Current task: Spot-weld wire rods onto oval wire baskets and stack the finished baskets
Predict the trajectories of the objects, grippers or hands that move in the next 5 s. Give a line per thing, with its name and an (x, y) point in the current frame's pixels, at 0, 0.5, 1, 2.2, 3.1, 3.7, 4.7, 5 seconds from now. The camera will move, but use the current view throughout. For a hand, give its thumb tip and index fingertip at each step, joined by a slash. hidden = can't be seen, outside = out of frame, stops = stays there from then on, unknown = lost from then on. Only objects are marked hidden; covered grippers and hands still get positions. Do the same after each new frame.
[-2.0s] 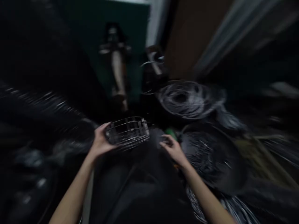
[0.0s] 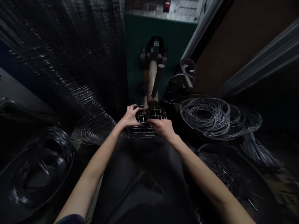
oval wire basket: (148, 122) (147, 118) (145, 116) (149, 130) (146, 124) (146, 118) hidden hidden
left hand: (143, 127)/(143, 110) (142, 119)/(143, 104) (135, 125)/(127, 103) (141, 140)/(144, 121) (143, 130)/(144, 112) (142, 120)/(142, 103) unknown
right hand: (150, 123)/(147, 121) (153, 113)/(153, 113) (170, 155)/(168, 158) (152, 137)/(146, 131) (153, 125)/(147, 121) (151, 114)/(152, 114) (209, 156)/(210, 160) unknown

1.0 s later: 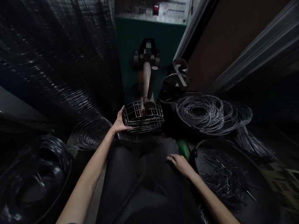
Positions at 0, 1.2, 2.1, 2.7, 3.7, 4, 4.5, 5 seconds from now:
oval wire basket: (143, 117) (148, 132) (145, 126) (144, 120) hidden hidden (149, 134) (148, 135)
left hand: (134, 127)/(124, 106) (140, 142)/(143, 123) (142, 131)/(141, 113) (140, 121)/(139, 105) unknown
right hand: (171, 155)/(169, 158) (151, 138)/(145, 133) (152, 126)/(145, 123) (149, 115)/(150, 115) (209, 153)/(210, 156) unknown

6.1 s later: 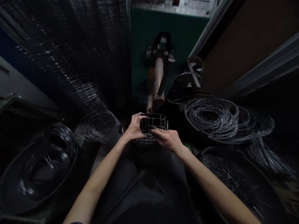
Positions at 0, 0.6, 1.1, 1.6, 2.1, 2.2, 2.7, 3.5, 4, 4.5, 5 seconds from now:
oval wire basket: (151, 128) (150, 127) (148, 120) (149, 120) (148, 116) (149, 116) (147, 118) (143, 128) (149, 129) (148, 127) (148, 125)
left hand: (150, 136)/(147, 118) (148, 131)/(145, 112) (148, 124)/(145, 104) (147, 122)/(145, 100) (148, 118)/(144, 96) (145, 120)/(140, 96) (138, 123)/(130, 104) (136, 138)/(136, 125) (146, 138)/(147, 124) (147, 135)/(147, 121) (147, 131)/(146, 117)
right hand: (153, 135)/(150, 130) (152, 130)/(150, 125) (155, 121)/(153, 120) (155, 118)/(155, 118) (161, 113)/(160, 114) (173, 119)/(168, 121) (171, 162)/(171, 164) (145, 131)/(145, 132) (155, 138)/(150, 133) (157, 134)/(150, 129) (157, 130)/(150, 126)

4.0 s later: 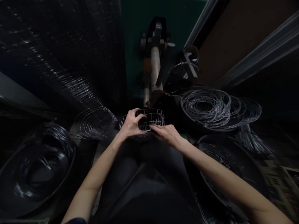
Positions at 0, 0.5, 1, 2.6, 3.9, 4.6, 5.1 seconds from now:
oval wire basket: (148, 123) (146, 120) (146, 119) (142, 107) (148, 140) (147, 151) (146, 144)
left hand: (145, 131)/(145, 118) (145, 128)/(145, 114) (145, 125)/(144, 111) (137, 92)/(138, 90) (105, 129)/(103, 129) (127, 138)/(127, 133) (131, 131)/(128, 129)
right hand: (154, 131)/(148, 126) (156, 127)/(149, 123) (156, 123)/(148, 120) unknown

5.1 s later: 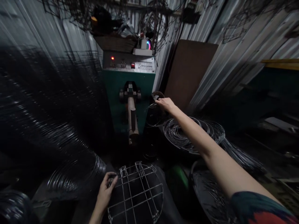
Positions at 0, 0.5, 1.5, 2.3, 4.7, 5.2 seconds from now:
oval wire basket: (135, 194) (137, 200) (136, 195) (136, 195) (141, 188) (133, 198)
oval wire ring: (156, 114) (157, 127) (136, 191) (136, 194) (141, 186) (133, 196)
left hand: (117, 180)/(114, 177) (116, 174)/(112, 167) (108, 184)/(107, 175) (115, 184)/(113, 177) unknown
right hand: (157, 104)/(155, 104) (160, 109)/(156, 108) (160, 178)/(157, 170) (162, 183)/(158, 175) (151, 162)/(150, 161) (150, 168)/(145, 163)

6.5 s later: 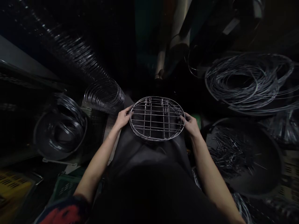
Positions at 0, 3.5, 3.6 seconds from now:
oval wire basket: (157, 118) (165, 123) (165, 123)
oval wire ring: (157, 118) (165, 123) (165, 123)
oval wire ring: (157, 119) (165, 123) (165, 123)
left hand: (133, 112)/(133, 106) (151, 132)/(154, 109) (152, 132)/(154, 108)
right hand: (179, 116)/(178, 111) (228, 144)/(227, 144) (208, 144)/(207, 142)

